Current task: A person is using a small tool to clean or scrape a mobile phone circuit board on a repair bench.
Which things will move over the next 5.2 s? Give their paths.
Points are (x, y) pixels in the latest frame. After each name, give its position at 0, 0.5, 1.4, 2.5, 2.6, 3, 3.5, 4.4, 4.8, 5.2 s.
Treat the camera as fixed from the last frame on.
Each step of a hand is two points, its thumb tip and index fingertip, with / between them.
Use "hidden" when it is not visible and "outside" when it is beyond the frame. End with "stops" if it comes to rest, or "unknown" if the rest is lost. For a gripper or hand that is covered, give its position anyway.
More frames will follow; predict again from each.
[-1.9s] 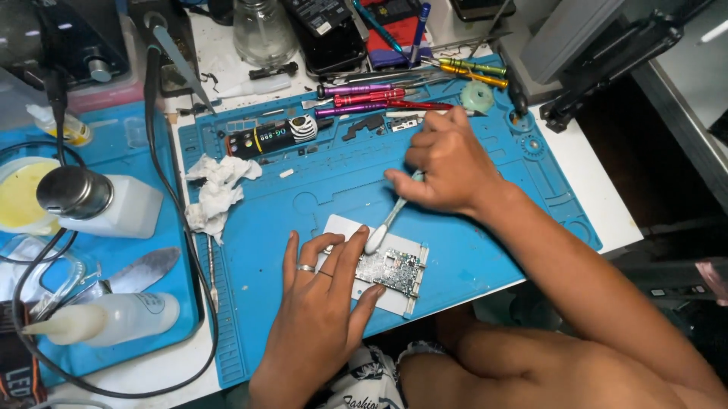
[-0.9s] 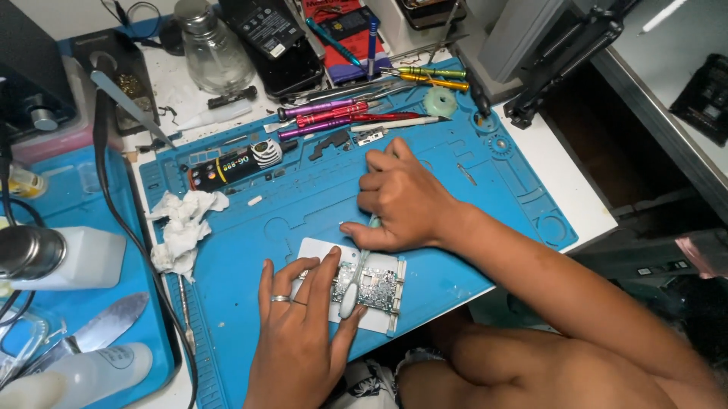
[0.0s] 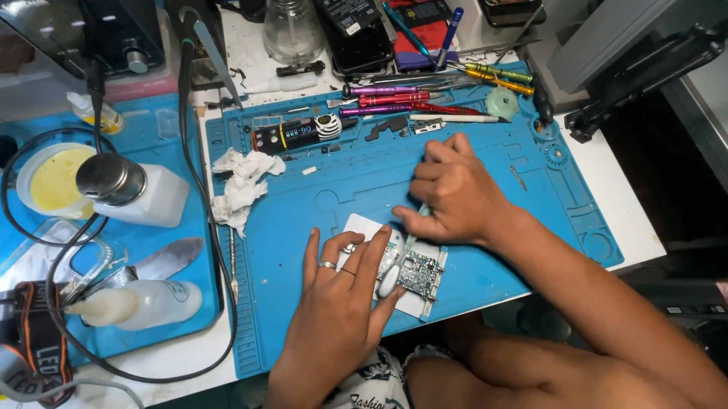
pale green and white toothbrush: (408, 243) (419, 210) (411, 225) (408, 240) (421, 213) (424, 223) (438, 224) (441, 237) (452, 221) (441, 224)
left hand: (403, 291)/(389, 230) (403, 293)/(389, 233) (398, 290)/(384, 234) (400, 293)/(388, 235) (402, 292)/(388, 236) (403, 293)/(389, 232) (414, 296)/(404, 230) (421, 298)/(416, 240) (418, 296)/(410, 240) (419, 296)/(399, 235)
right hand: (395, 211)/(432, 204) (414, 184)/(446, 177) (415, 176)/(438, 192) (420, 197)/(415, 181) (438, 171)/(428, 161) (439, 179)/(430, 166) (453, 182)/(441, 168) (449, 190)/(437, 178) (469, 174)/(457, 161) (458, 180)/(446, 168)

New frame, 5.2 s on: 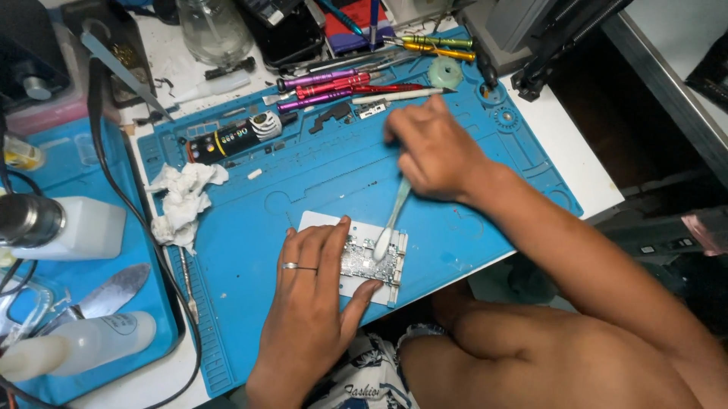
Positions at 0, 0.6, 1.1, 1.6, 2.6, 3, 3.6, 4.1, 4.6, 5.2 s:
pale green and white toothbrush: (399, 203) (378, 206) (359, 209) (365, 196) (367, 209) (369, 206) (370, 200) (366, 214) (368, 203) (371, 189)
left hand: (381, 281)/(350, 224) (379, 283)/(345, 224) (378, 279)/(308, 217) (378, 281)/(310, 218) (379, 279)/(319, 215) stops
right hand: (409, 156)/(396, 146) (387, 156)/(371, 145) (360, 161)/(348, 145) (374, 146)/(365, 137) (353, 176)/(379, 165) (359, 166)/(385, 167) (367, 157)/(389, 163) (365, 171)/(385, 178) (370, 160)/(389, 173) (371, 148)/(396, 154)

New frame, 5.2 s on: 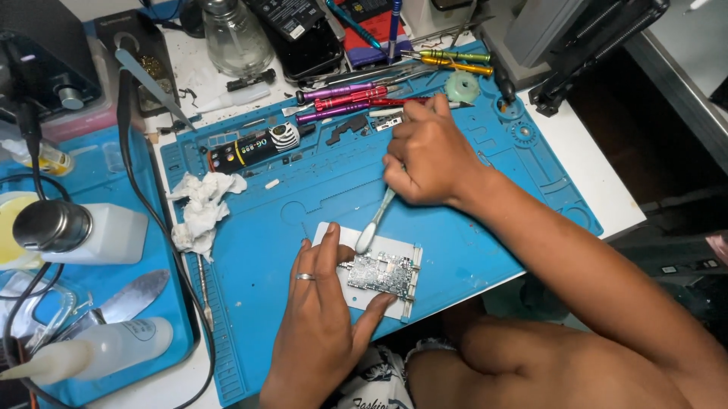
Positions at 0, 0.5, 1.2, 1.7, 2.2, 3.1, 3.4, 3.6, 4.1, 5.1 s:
pale green and white toothbrush: (386, 202) (372, 243) (374, 241) (370, 228) (378, 217) (379, 219) (370, 224) (369, 232) (372, 213) (384, 211)
left hand: (393, 294)/(336, 227) (392, 294)/(337, 227) (391, 294)/(341, 227) (389, 294)/(338, 227) (391, 294)/(340, 225) (396, 293)/(346, 226) (390, 297)/(338, 227) (387, 291)/(336, 222) (385, 299)/(327, 226) (327, 310)/(330, 302)
right hand: (387, 162)/(411, 168) (365, 200)/(388, 204) (371, 195)/(396, 202) (371, 188)/(395, 197) (381, 175)/(401, 180) (379, 178)/(403, 185) (376, 176)/(403, 184) (372, 189)/(401, 198) (381, 166)/(404, 178) (388, 166)/(406, 171)

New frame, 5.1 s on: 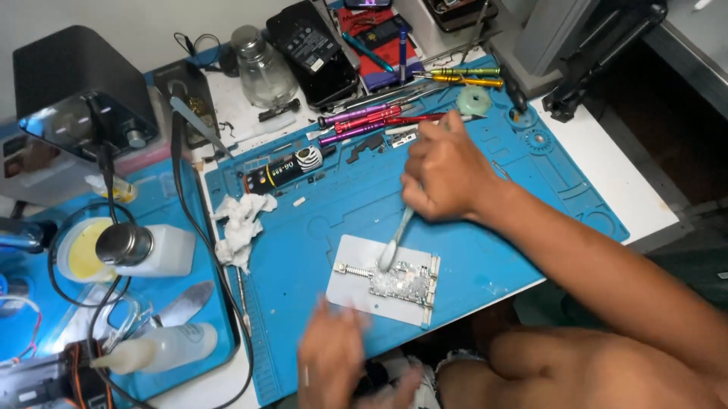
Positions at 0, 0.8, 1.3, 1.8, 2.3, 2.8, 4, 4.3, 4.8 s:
pale green and white toothbrush: (404, 223) (406, 237) (404, 235) (389, 234) (399, 223) (402, 225) (398, 245) (413, 225) (406, 232)
left hand: (353, 317)/(356, 310) (497, 350)/(498, 324) (499, 396)/(503, 378) (383, 408)/(375, 370) (388, 307)/(370, 227) (393, 303)/(375, 239) (368, 279)/(374, 247) stops
right hand: (405, 181)/(424, 184) (393, 197)/(419, 198) (391, 197)/(418, 196) (371, 202)/(399, 187) (387, 188)/(422, 191) (399, 184)/(429, 186) (392, 203)/(420, 207) (411, 182)/(440, 191) (403, 189)/(435, 195)

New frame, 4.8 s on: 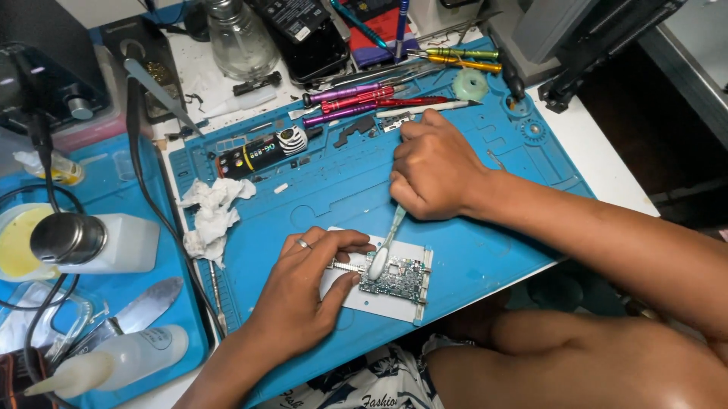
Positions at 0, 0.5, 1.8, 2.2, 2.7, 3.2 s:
pale green and white toothbrush: (396, 224) (386, 238) (387, 231) (392, 214) (392, 222) (396, 205)
right hand: (394, 177)/(427, 185) (385, 193)/(407, 201) (386, 187)/(411, 193) (394, 170)/(416, 180) (395, 176)/(416, 186) (401, 160)/(429, 166)

